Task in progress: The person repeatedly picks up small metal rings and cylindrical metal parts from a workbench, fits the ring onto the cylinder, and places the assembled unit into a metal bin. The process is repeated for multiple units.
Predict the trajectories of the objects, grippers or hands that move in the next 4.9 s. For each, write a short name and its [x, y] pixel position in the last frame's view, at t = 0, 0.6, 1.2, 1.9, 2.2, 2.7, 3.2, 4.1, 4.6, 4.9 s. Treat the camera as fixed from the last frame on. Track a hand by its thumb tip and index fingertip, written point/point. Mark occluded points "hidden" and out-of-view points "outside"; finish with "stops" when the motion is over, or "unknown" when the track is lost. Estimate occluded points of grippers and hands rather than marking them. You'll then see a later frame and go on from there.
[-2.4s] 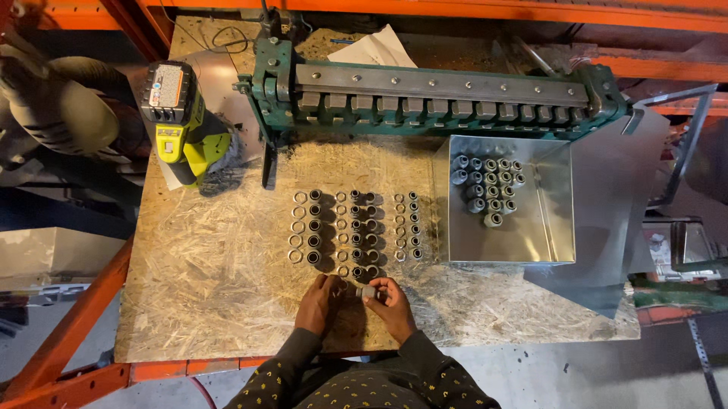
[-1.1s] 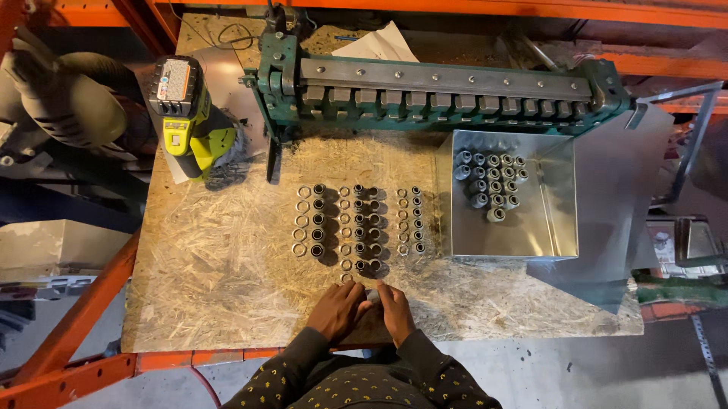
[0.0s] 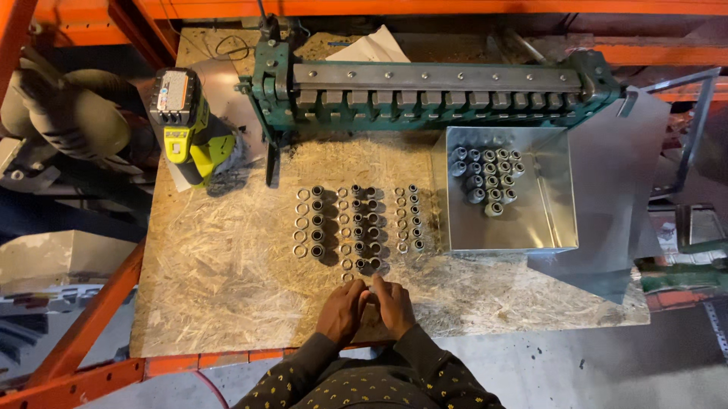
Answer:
metal fitting body: [369, 291] [369, 285] [368, 293] [363, 296] [362, 297] [363, 296] [361, 294] [356, 295] [347, 290] [343, 285]
left hand: [369, 294]/[363, 301] [368, 291]/[361, 283] [367, 301]/[363, 296] [361, 301]/[358, 298] [360, 298]/[359, 295] [354, 290]/[353, 293] [354, 288]/[349, 298] [344, 285]/[349, 299] [332, 281]/[343, 290] [330, 279]/[339, 289]
right hand: [375, 276]/[383, 302] [380, 277]/[391, 295] [379, 281]/[378, 291] [375, 291]/[371, 297] [372, 294]/[369, 291] [369, 296]/[368, 289] [364, 301]/[369, 288] [364, 305]/[374, 287] [377, 294]/[390, 283] [373, 293]/[387, 278]

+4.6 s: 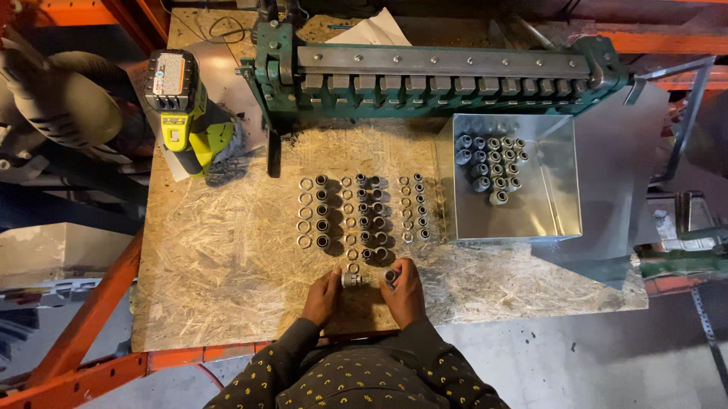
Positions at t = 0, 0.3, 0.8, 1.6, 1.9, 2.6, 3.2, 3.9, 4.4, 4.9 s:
metal fitting body: [349, 279] [345, 274] [345, 274] [345, 273] [358, 279] [372, 270] stops
large cylindrical metal fitting: [498, 198] [498, 198] [498, 198] [498, 198] [498, 198] [498, 198] [498, 198] [498, 198] [495, 199] [477, 229]
left hand: [335, 270]/[346, 280] [333, 269]/[342, 278] [333, 266]/[343, 275] [334, 264]/[344, 269] [347, 272]/[349, 285] [353, 286]/[355, 274] [350, 288]/[351, 268] [345, 284]/[339, 267] [343, 277]/[341, 273] [426, 269]/[422, 266]
right hand: [382, 283]/[394, 272] [377, 282]/[392, 267] [377, 276]/[382, 263] [376, 271]/[388, 254] [355, 289]/[361, 273] [367, 280]/[377, 253] [365, 281]/[379, 255] [479, 227]/[492, 219] [483, 204]/[506, 191] [479, 228]/[480, 219]

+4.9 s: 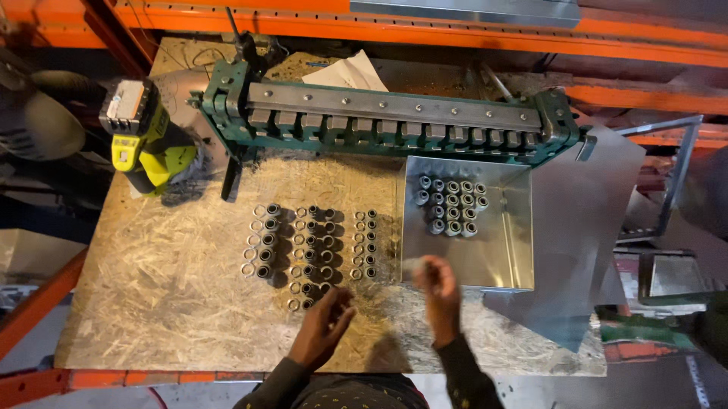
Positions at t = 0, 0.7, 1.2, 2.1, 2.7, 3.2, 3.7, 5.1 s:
large cylindrical metal fitting: [416, 270] [360, 310] [337, 306] [285, 308] [263, 310] [255, 315] [261, 317] [274, 308]
large metal lock ring: hidden [353, 310] [329, 305] [275, 307] [259, 310] [253, 312] [250, 314] [255, 298]
left hand: [355, 309]/[353, 305] [353, 317]/[351, 305] [321, 302]/[321, 300] [263, 314]/[267, 291] [226, 286]/[250, 286] [244, 321]/[251, 305] [244, 327]/[255, 305] [256, 303]/[257, 293]
right hand: [420, 270]/[425, 260] [360, 316]/[358, 297] [334, 316]/[337, 297] [286, 316]/[293, 298] [266, 319]/[273, 302] [263, 321]/[272, 304] [264, 324]/[272, 306] [272, 317]/[281, 295]

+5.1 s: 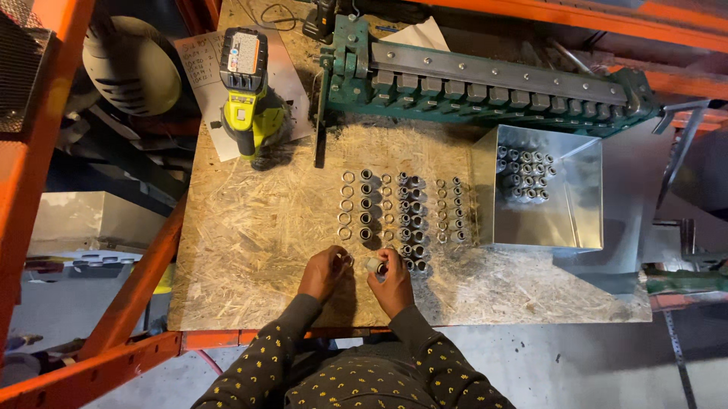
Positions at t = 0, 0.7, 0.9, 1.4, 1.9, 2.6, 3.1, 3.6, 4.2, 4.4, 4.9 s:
large cylindrical metal fitting: [377, 267] [369, 256] [368, 253] [366, 252] [366, 250] [365, 250] [373, 249] stops
large metal lock ring: [346, 260] [341, 254] [341, 250] [340, 249] [341, 249] [344, 251] [348, 248] [345, 244] [339, 252] [352, 251] [352, 251]
cylindrical metal fitting: [512, 194] [512, 194] [512, 194] [512, 194] [512, 194] [512, 194] [512, 194] [512, 194] [505, 184] [503, 196] [480, 267]
left hand: [348, 264]/[347, 255] [342, 260]/[342, 249] [342, 259]/[341, 246] [339, 258]/[336, 245] [340, 256]/[338, 243] [344, 260]/[342, 246] [344, 261]/[346, 245] [340, 250]/[330, 238] [330, 252]/[316, 241] [337, 248]/[327, 237] [476, 274]/[477, 265]
right hand: [371, 277]/[379, 255] [362, 264]/[371, 247] [357, 263]/[370, 249] [353, 262]/[370, 251] [357, 256]/[372, 245] [350, 271]/[371, 249] [454, 270]/[456, 262] [521, 216]/[528, 205] [492, 204]/[509, 186] [498, 200]/[510, 187] [477, 257]/[475, 272]

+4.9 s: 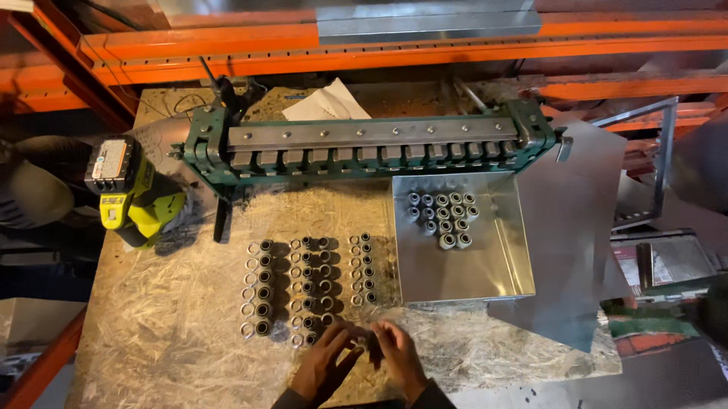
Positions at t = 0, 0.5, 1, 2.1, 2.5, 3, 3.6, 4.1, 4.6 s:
cylindrical metal fitting: [369, 339] [345, 351] [320, 362] [288, 368] [291, 368] [297, 372] [292, 376] [295, 382] [298, 383]
small metal lock ring: hidden hidden hidden [280, 368] [284, 368] [287, 375] [285, 377] [287, 381] [290, 382]
left hand: [361, 349]/[363, 338] [345, 362]/[347, 342] [319, 373]/[316, 369] [279, 374]/[281, 362] [278, 380]/[280, 357] [277, 382]/[279, 352] [282, 389]/[285, 363] [285, 390]/[288, 375] [289, 393]/[293, 376]
right hand: [373, 324]/[376, 341] [358, 336]/[359, 352] [329, 351]/[329, 367] [296, 363]/[297, 361] [301, 368]/[303, 358] [305, 370]/[305, 360] [304, 371]/[304, 364] [301, 379]/[303, 370] [306, 378]/[307, 370]

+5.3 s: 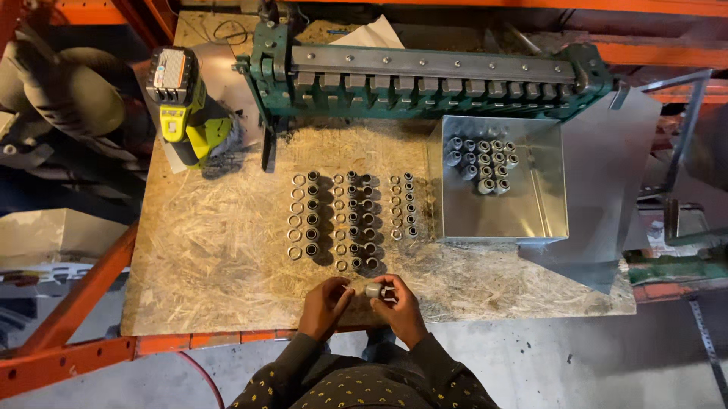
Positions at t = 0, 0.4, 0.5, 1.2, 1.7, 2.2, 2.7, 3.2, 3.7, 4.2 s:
cylindrical metal fitting: [377, 292] [368, 290] [363, 287] [361, 285] [361, 283] [360, 288] [367, 299] [367, 305] [364, 294] [365, 296]
small metal lock ring: [348, 291] [343, 282] [343, 280] [341, 282] [342, 278] stops
left hand: [352, 290]/[349, 284] [347, 289]/[344, 276] [347, 288]/[347, 276] [342, 289]/[343, 278] [346, 282]/[345, 269] [351, 301]/[354, 288] [359, 307]/[362, 296] [367, 310]/[357, 316] [356, 293]/[355, 316] [354, 295]/[352, 315]
right hand: [372, 299]/[374, 286] [361, 299]/[367, 280] [356, 296]/[363, 278] [353, 297]/[363, 280] [356, 293]/[364, 278] [352, 289]/[352, 290] [369, 286]/[372, 289] [368, 292]/[362, 289] [367, 285]/[372, 297] [370, 292]/[370, 285]

